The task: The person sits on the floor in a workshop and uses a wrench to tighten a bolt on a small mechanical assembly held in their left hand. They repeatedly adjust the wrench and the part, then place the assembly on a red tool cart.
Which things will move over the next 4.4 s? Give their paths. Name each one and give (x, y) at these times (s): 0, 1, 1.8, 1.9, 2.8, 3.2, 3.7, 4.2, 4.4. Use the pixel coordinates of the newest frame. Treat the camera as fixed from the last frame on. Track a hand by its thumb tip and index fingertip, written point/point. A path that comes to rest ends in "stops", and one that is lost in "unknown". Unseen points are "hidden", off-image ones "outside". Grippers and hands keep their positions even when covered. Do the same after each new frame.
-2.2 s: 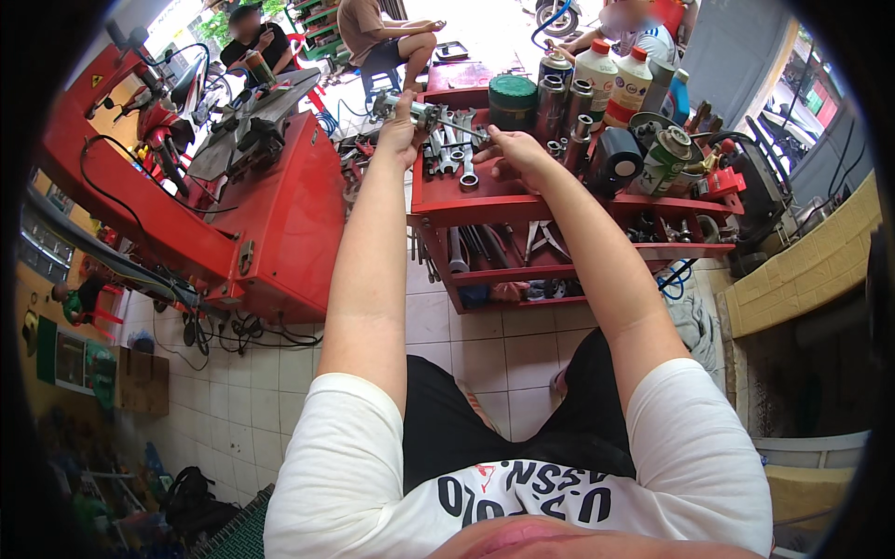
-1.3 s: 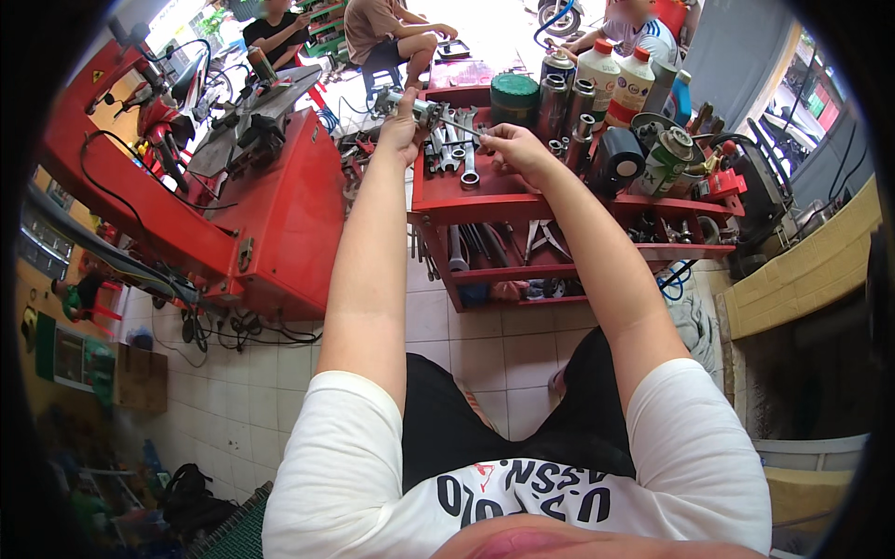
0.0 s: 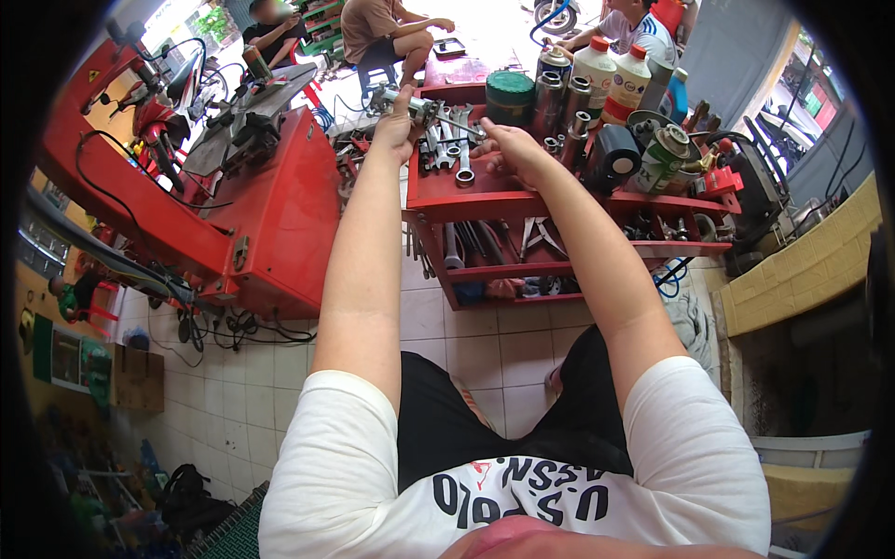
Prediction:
right hand: (482, 127)/(478, 141) (483, 123)/(480, 137) (484, 126)/(485, 126) (485, 124)/(486, 124) stops

